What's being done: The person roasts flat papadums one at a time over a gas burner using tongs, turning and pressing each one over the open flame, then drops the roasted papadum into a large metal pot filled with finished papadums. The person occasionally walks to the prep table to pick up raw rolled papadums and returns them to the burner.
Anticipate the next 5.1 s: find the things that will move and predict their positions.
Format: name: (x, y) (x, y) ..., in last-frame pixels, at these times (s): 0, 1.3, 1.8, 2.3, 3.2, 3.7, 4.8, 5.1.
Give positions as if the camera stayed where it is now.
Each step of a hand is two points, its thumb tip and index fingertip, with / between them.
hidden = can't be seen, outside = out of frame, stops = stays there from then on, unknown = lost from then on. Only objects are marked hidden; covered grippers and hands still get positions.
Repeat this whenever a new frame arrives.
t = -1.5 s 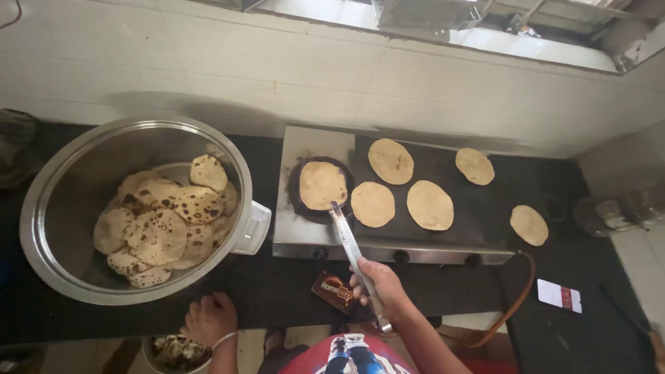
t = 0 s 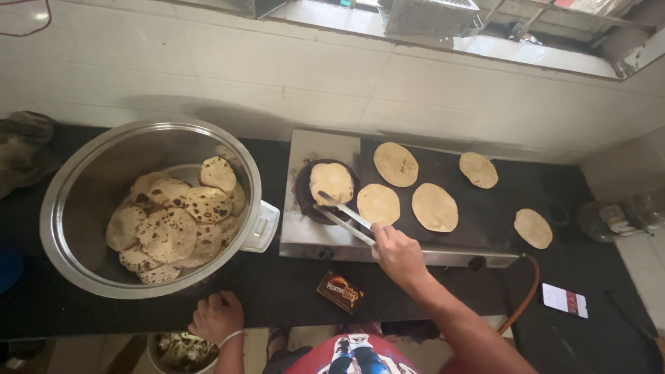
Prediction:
metal tongs: (359, 226) (382, 233) (389, 248) (384, 254) (360, 236) (361, 217) (362, 229) (463, 279)
round papadum: (331, 184) (328, 185) (329, 184) (329, 184) (329, 184) (332, 179) (135, 252) (135, 252)
right hand: (377, 245)/(376, 230) (377, 239)/(379, 233) (390, 256)/(385, 253) (385, 261)/(380, 260) (364, 251)/(375, 229) (364, 231)/(372, 225) (363, 251)/(362, 241) (464, 280)/(457, 281)

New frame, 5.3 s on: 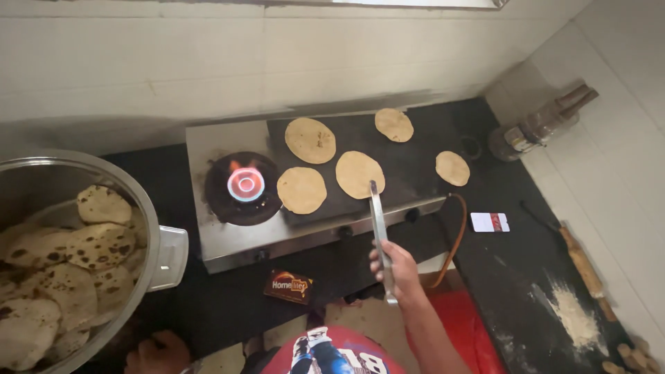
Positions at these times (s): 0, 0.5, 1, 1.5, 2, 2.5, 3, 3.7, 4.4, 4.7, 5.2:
metal tongs: (381, 242) (312, 208) (300, 264) (297, 259) (297, 262) (298, 267) (299, 266) (290, 234) (263, 250) (299, 263) (284, 258)
round papadum: (359, 175) (269, 139) (245, 185) (245, 184) (244, 185) (245, 186) (246, 185) (249, 180) (247, 175) stops
right hand: (386, 242)/(376, 243) (317, 213)/(310, 215) (303, 266)/(296, 273) (300, 258)/(293, 265) (301, 262)/(294, 271) (302, 266)/(294, 273) (303, 265)/(296, 273) (289, 233)/(285, 240) (280, 272)/(285, 249) (303, 266)/(297, 272) (288, 257)/(280, 264)

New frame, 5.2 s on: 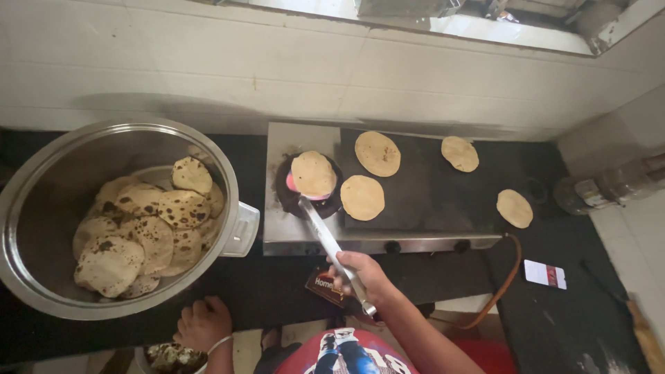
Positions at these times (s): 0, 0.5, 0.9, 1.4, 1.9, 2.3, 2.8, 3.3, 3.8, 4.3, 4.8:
metal tongs: (337, 256) (348, 256) (343, 254) (345, 250) (342, 257) (338, 250) (337, 224) (345, 200) (353, 243) (345, 267) (338, 257)
round papadum: (314, 173) (314, 173) (314, 173) (314, 173) (314, 173) (314, 173) (314, 173) (320, 161) (310, 172) stops
left hand: (203, 299)/(207, 313) (204, 300)/(208, 314) (204, 300)/(207, 312) (264, 271)/(250, 261) (271, 266)/(260, 257) (272, 265)/(261, 253) stops
right hand: (341, 255)/(331, 261) (355, 255)/(342, 262) (349, 253)/(338, 258) (350, 250)/(339, 256) (348, 259)/(337, 262) (343, 253)/(333, 255) (343, 254)/(355, 231) (352, 223)/(358, 212) (352, 250)/(349, 252) (347, 270)/(339, 272) (342, 258)/(332, 263)

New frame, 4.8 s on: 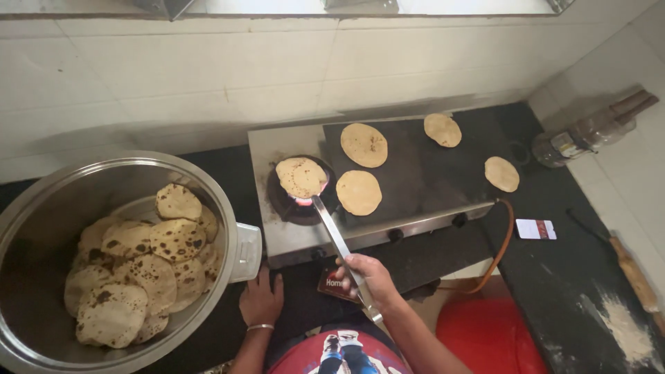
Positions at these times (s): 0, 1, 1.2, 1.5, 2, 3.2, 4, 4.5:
metal tongs: (346, 258) (306, 234) (288, 250) (379, 241) (385, 252) (406, 231) (388, 198) (377, 256)
round papadum: (301, 177) (255, 165) (182, 202) (210, 233) stops
round papadum: (359, 192) (359, 192) (359, 192) (359, 192) (358, 189) (303, 184) stops
right hand: (351, 257)/(341, 264) (314, 250)/(305, 244) (300, 262)/(291, 259) (380, 250)/(374, 247) (388, 254)/(379, 255) (408, 230)/(399, 235) (394, 210)/(402, 193) (384, 265)/(377, 261)

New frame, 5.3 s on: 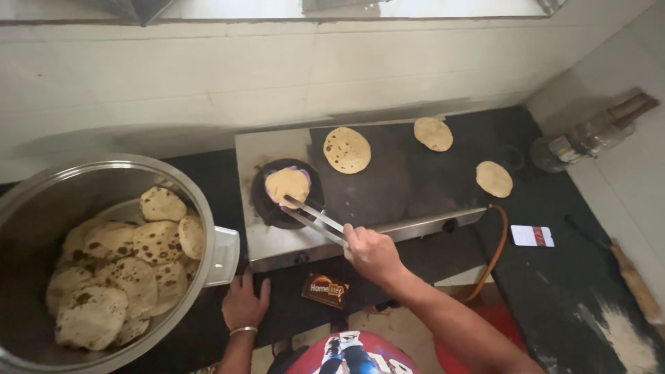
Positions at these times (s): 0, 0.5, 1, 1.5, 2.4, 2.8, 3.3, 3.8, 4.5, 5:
metal tongs: (324, 225) (340, 230) (394, 223) (447, 177) (496, 225) (506, 236) (482, 189) (399, 237) (343, 242) (333, 208)
round papadum: (287, 186) (281, 179) (289, 190) (289, 190) (289, 190) (289, 190) (289, 190) (289, 190) (289, 191) (301, 167)
small round papadum: (433, 134) (433, 134) (433, 134) (435, 132) (355, 149) stops
small round papadum: (494, 179) (494, 179) (494, 179) (494, 179) (494, 179) (494, 179) (472, 139) (365, 190) stops
right hand: (348, 247)/(349, 231) (344, 242)/(343, 236) (398, 234)/(393, 235) (451, 172)/(440, 180) (497, 226)/(489, 229) (509, 235)/(497, 239) (480, 208)/(493, 202) (411, 267)/(412, 253) (346, 244)/(342, 249) (341, 234)/(349, 217)

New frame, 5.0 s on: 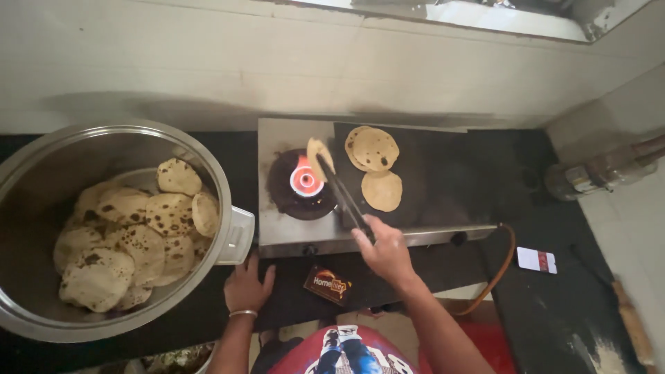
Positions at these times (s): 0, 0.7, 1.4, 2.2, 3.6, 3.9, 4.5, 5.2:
metal tongs: (350, 205) (348, 240) (236, 244) (397, 219) (361, 263) (352, 257) (356, 265) (363, 246)
round papadum: (320, 159) (297, 184) (182, 203) (184, 211) stops
small round papadum: (375, 149) (375, 149) (375, 149) (375, 149) (307, 180) stops
right hand: (355, 231)/(365, 216) (355, 244)/(346, 248) (275, 276)/(273, 248) (403, 220)/(393, 224) (367, 265)/(360, 274) (360, 259)/(350, 267) (366, 268)/(355, 275) (369, 251)/(361, 256)

